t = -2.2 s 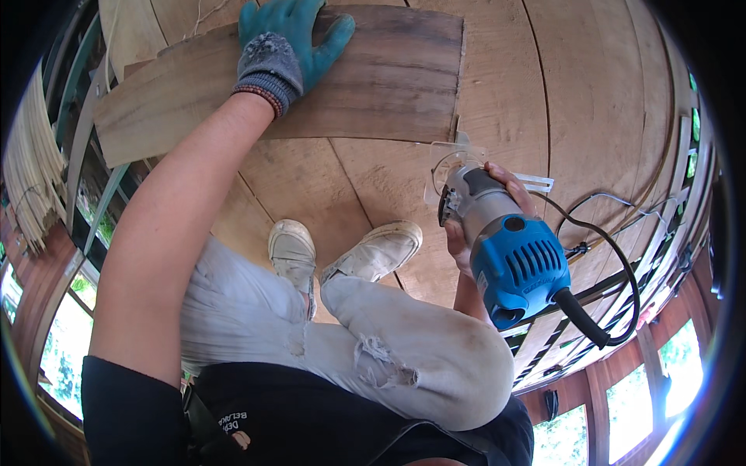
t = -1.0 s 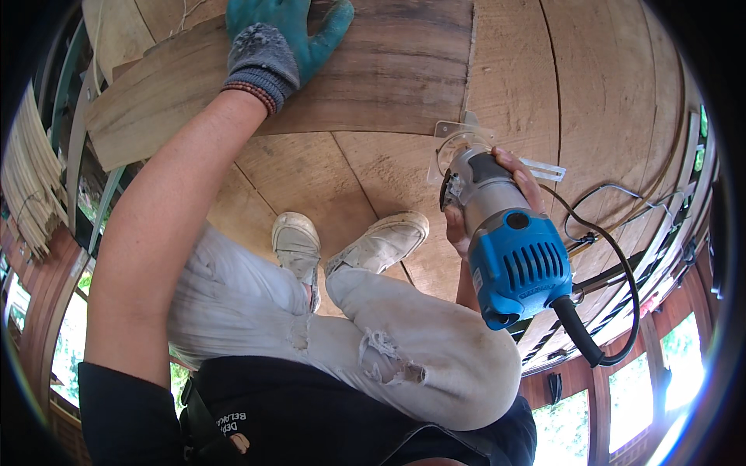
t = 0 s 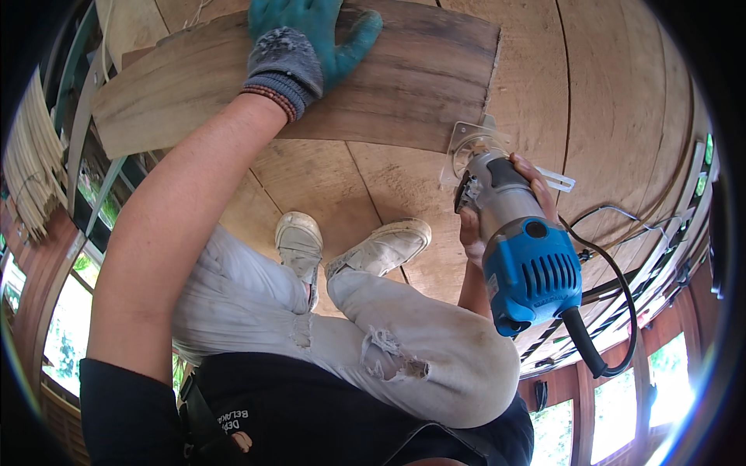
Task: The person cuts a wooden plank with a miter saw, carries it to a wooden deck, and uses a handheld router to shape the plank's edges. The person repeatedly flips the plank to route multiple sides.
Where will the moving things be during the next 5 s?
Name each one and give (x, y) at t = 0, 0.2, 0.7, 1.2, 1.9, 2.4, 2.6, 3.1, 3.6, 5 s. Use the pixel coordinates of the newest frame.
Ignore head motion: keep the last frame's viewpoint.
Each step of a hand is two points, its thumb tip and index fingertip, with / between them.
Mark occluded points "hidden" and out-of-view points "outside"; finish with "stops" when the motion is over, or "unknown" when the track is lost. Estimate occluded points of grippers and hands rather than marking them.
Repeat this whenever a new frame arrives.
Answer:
blue and silver handheld router: (518, 242) (520, 239) (528, 228) (542, 210) (569, 170) (584, 143) (591, 126) (610, 79) (576, 259) (560, 267)
wide brown wooden plank: (294, 77) (293, 78) (291, 78) (290, 76) (288, 76) (284, 75) (283, 76) (280, 79) (301, 62) (296, 49)
left hand: (371, 21)/(341, 0) (371, 22)/(341, 1) (372, 26)/(342, 3) (374, 27)/(343, 6) (375, 28)/(345, 7) (377, 28)/(343, 7) (378, 30)/(344, 6) (380, 28)/outside (354, 33)/outside (241, 101)/(307, 28)
right hand: (455, 207)/(542, 182) (457, 205)/(545, 177) (467, 196)/(546, 166) (477, 177)/(554, 143) (495, 132)/(569, 104) (510, 100)/(569, 74) (505, 84)/(567, 58) (540, 33)/(590, 28) (538, 222)/(597, 218) (533, 242)/(582, 234)

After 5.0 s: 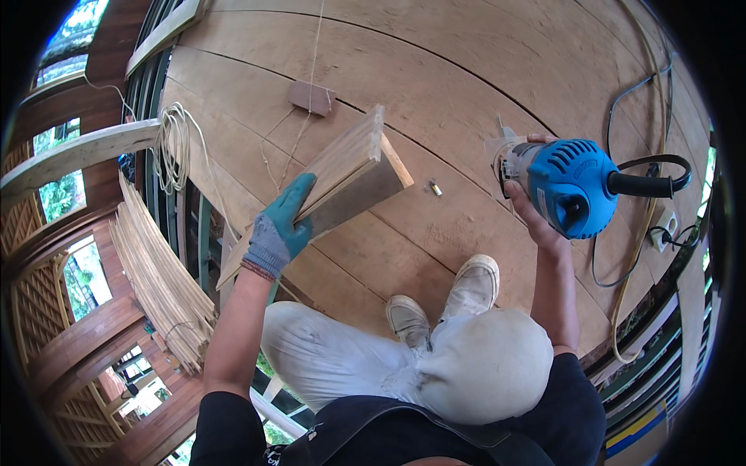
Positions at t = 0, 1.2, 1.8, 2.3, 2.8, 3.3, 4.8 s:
blue and silver handheld router: (557, 181) (556, 183) (564, 195) (518, 188) (473, 214) (469, 213) (469, 206)
wide brown wooden plank: (312, 186) (262, 155) (334, 175) (336, 200) stops
left hand: (303, 220)/(309, 175) (236, 167)/(233, 155) (343, 139)/(322, 128) (348, 150)/(328, 146) (343, 144)/(331, 154) stops
right hand: (506, 185)/(540, 137) (509, 192)/(543, 144) (512, 207)/(550, 152) (471, 208)/(497, 141) (442, 234)/(457, 165) (441, 231)/(452, 166) (438, 223)/(454, 159)

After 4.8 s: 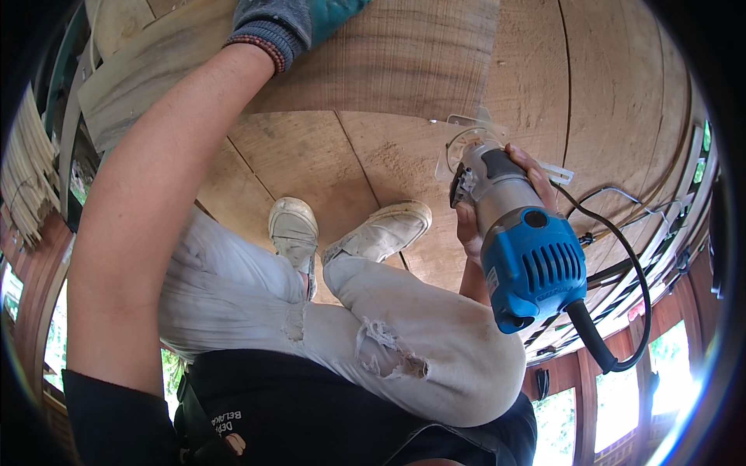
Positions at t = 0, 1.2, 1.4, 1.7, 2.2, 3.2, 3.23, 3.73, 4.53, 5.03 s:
blue and silver handheld router: (519, 235) (529, 220) (531, 219) (535, 215) (538, 211) (546, 204) (550, 205) (549, 193) (553, 182) (558, 173)
right hand: (456, 203)/(538, 170) (461, 189)/(545, 153) (461, 189)/(545, 152) (463, 184)/(547, 145) (459, 177)/(554, 140) (473, 171)/(554, 131) (473, 171)/(555, 130) (475, 160)/(557, 122) (479, 151)/(556, 111) (482, 143)/(560, 105)

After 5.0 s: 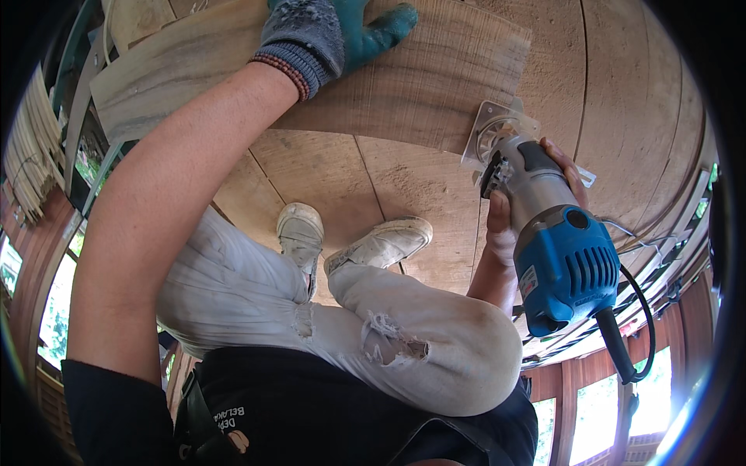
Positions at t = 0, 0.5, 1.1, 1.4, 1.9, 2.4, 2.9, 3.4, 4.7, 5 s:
blue and silver handheld router: (552, 231) (558, 223) (564, 214) (569, 208) (578, 194) (587, 179) (593, 175) (598, 164) (602, 163) (606, 152)
left hand: (403, 16)/outside (404, 14)/outside (407, 15)/outside (409, 15)/outside (411, 12)/outside (412, 8)/outside (415, 9)/outside (414, 9)/outside (416, 28)/(370, 5) (413, 28)/(371, 5)

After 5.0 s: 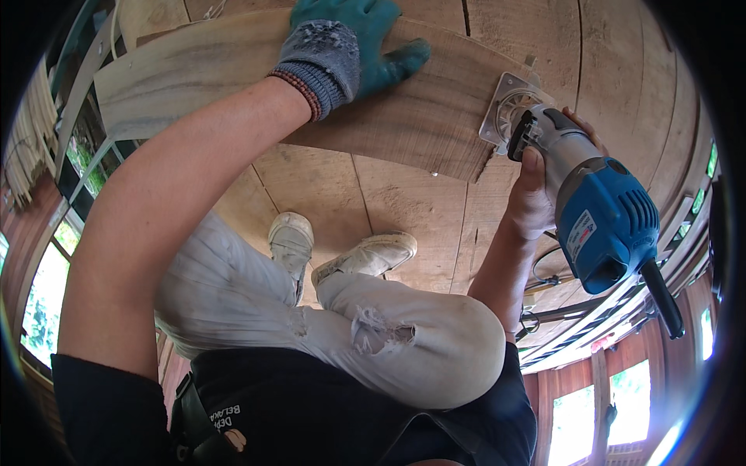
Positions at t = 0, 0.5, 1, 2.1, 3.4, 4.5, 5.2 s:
blue and silver handheld router: (589, 191) (608, 192) (611, 185) (602, 186) (614, 154) (626, 141) (636, 108)
wide brown wooden plank: (314, 82) (293, 80) (296, 77) (275, 84) (280, 79) (283, 77) (285, 74)
left hand: (421, 53)/(381, 24) (415, 42)/(372, 16) (420, 41)/(372, 15) (416, 50)/(374, 14) (428, 45)/(379, 12) (429, 45)/(380, 13) (413, 39)/(382, 7)
right hand: (525, 141)/(581, 122) (537, 136)/(601, 115) (545, 131)/(606, 114) (537, 136)/(610, 119) (547, 107)/(615, 98) (563, 91)/(615, 81) (577, 57)/(622, 59)

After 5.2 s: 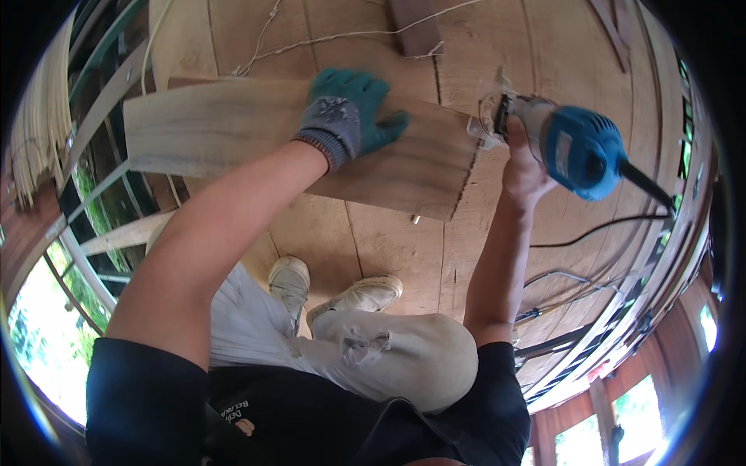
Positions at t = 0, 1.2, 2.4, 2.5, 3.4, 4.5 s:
blue and silver handheld router: (558, 139) (505, 341) (504, 327) (506, 328) (494, 319) (470, 297)
wide brown wooden plank: (303, 137) (329, 135) (231, 173) (267, 150) (325, 138) (330, 148)
left hand: (398, 116)/(377, 89) (367, 95)/(353, 74) (244, 33)/(262, 63) (291, 28)/(284, 59) (411, 95)/(380, 92) (419, 102)/(387, 103)
right hand: (509, 114)/(546, 106) (485, 317)/(529, 314) (483, 307)/(528, 299) (483, 306)/(529, 299) (455, 294)/(512, 281) (427, 274)/(487, 254)

